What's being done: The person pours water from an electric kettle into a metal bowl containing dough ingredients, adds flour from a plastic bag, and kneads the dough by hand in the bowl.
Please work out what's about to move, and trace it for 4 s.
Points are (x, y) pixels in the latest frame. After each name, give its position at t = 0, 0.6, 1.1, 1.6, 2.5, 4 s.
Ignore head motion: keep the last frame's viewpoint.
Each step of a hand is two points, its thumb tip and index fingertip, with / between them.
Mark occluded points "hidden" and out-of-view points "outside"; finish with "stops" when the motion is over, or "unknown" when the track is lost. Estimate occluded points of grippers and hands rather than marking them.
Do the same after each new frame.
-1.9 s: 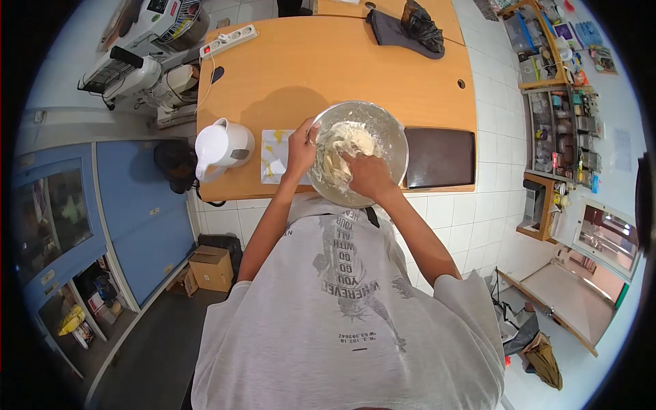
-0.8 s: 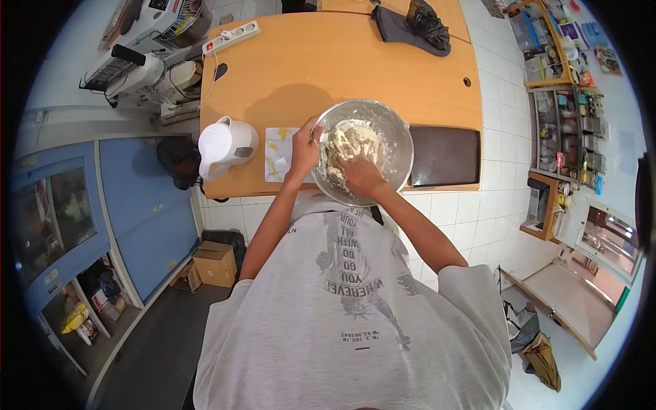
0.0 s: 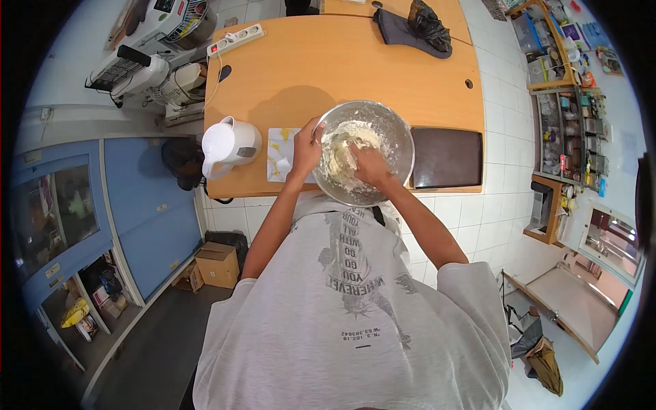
right hand: (357, 169)/(349, 141) (354, 180)/(355, 140) (359, 167)/(349, 133) (356, 162)/(352, 142) (365, 177)/(359, 143) (350, 158)/(356, 131)

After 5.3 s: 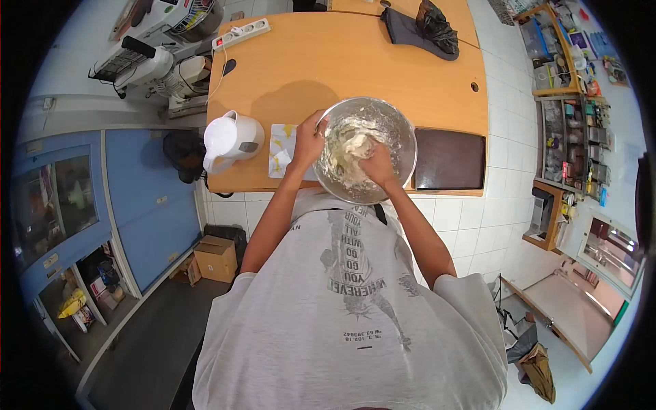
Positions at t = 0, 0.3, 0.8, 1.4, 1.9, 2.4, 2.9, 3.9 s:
right hand: (353, 154)/(356, 135) (373, 161)/(378, 132) (368, 171)/(364, 145) (361, 168)/(369, 155) (364, 159)/(371, 148) (363, 180)/(356, 150) (367, 177)/(367, 149) (402, 134)/(379, 132)

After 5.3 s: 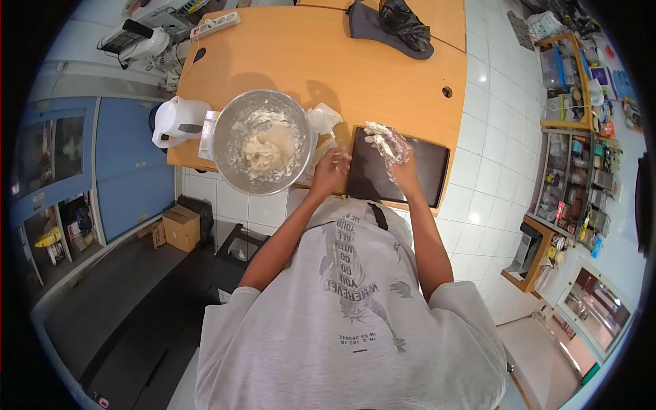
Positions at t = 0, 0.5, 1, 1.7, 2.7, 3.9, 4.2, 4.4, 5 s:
clear plastic bag of flour: (324, 119) (321, 118) (354, 109) (400, 153) (296, 180) (222, 197) (216, 198) stops
left hand: (345, 154)/(345, 147) (320, 121)/(322, 125) (341, 117)/(340, 109) (381, 153)/(385, 136) (302, 178)/(305, 164) (233, 190)/(250, 186) (230, 193)/(247, 186) (224, 192)/(243, 188) (225, 186)/(241, 187)
right hand: (378, 143)/(374, 126) (373, 139)/(368, 127) (399, 141)/(395, 129) (360, 153)/(356, 143) (360, 158)/(358, 142) (291, 163)/(296, 139) (285, 162)/(287, 140) stops

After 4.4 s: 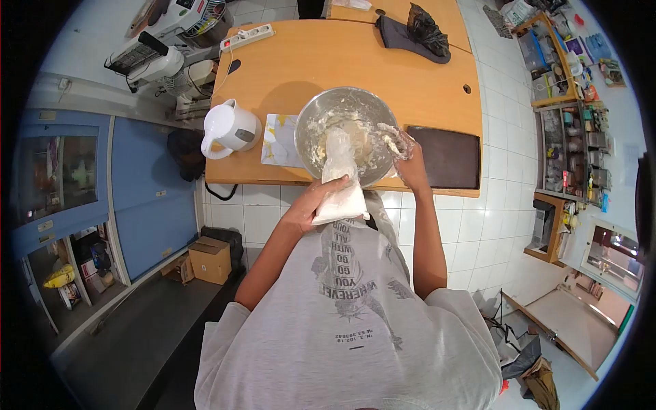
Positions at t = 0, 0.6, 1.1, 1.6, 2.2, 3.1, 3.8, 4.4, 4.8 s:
left hand: (347, 177)/(354, 176) (341, 173)/(350, 176) (336, 174)/(343, 177) (337, 180)/(345, 185) (332, 171)/(339, 174) (332, 167)/(340, 171) (329, 168)/(338, 170) (328, 167)/(339, 169) (322, 168)/(331, 170)

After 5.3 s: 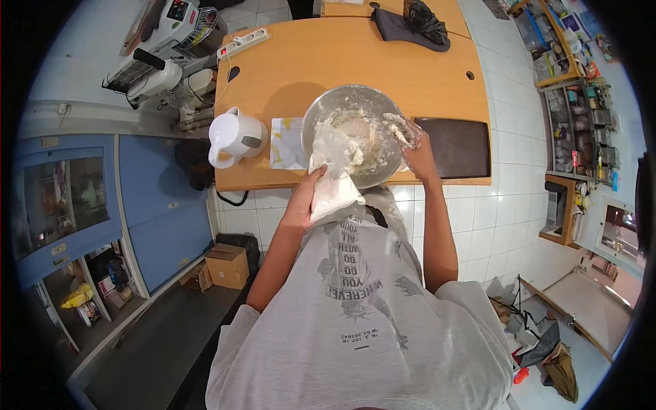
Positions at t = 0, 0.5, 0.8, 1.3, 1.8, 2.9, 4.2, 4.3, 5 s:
clear plastic bag of flour: (332, 180) (344, 168) (354, 173) (356, 183) (340, 183) (337, 179) (330, 180) (329, 181) (348, 170)
left hand: (323, 164)/(333, 163) (336, 150)/(346, 151) (349, 152)/(358, 155) (354, 165)/(360, 169) (335, 162)/(343, 163) (327, 154)/(340, 160) (316, 151)/(329, 153) (318, 150)/(330, 152) (337, 140)/(347, 145)
right hand: (396, 134)/(392, 118) (401, 135)/(397, 116) (408, 132)/(405, 113) (408, 130)/(404, 113) (401, 126)/(398, 111) (398, 128)/(394, 111) (393, 128)/(390, 109) (393, 128)/(390, 109) (405, 130)/(403, 112)

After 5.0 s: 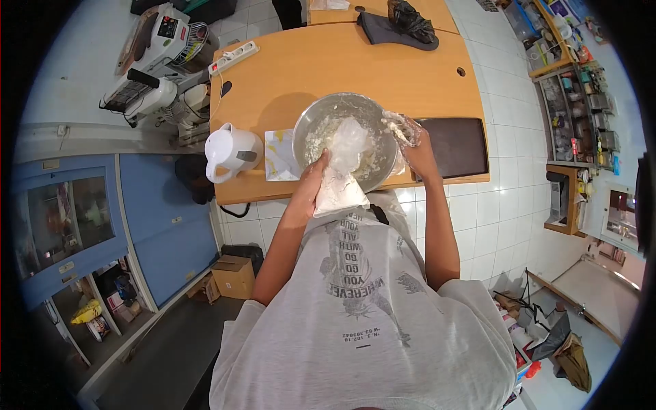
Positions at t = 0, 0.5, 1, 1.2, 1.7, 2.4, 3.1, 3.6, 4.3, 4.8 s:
clear plastic bag of flour: (341, 178) (344, 178) (344, 180) (344, 182) (343, 177) (338, 179) (332, 165) (336, 158) (342, 151) (328, 131)
left hand: (328, 150)/(339, 154) (330, 150)/(342, 152) (332, 153)/(340, 152) (332, 152)/(339, 150) (330, 150)/(340, 150) (326, 151)/(332, 146) (315, 147)/(322, 146) (318, 141)/(326, 142) (321, 148)/(323, 152) (308, 138)/(312, 137)
right hand: (396, 135)/(392, 116) (399, 128)/(396, 112) (399, 129)/(397, 113) (399, 129)/(398, 114) (396, 136)/(392, 119) (394, 135)/(389, 119) (380, 147)/(378, 128) (359, 148)/(361, 131) (367, 137)/(366, 125) (378, 126)/(371, 119)

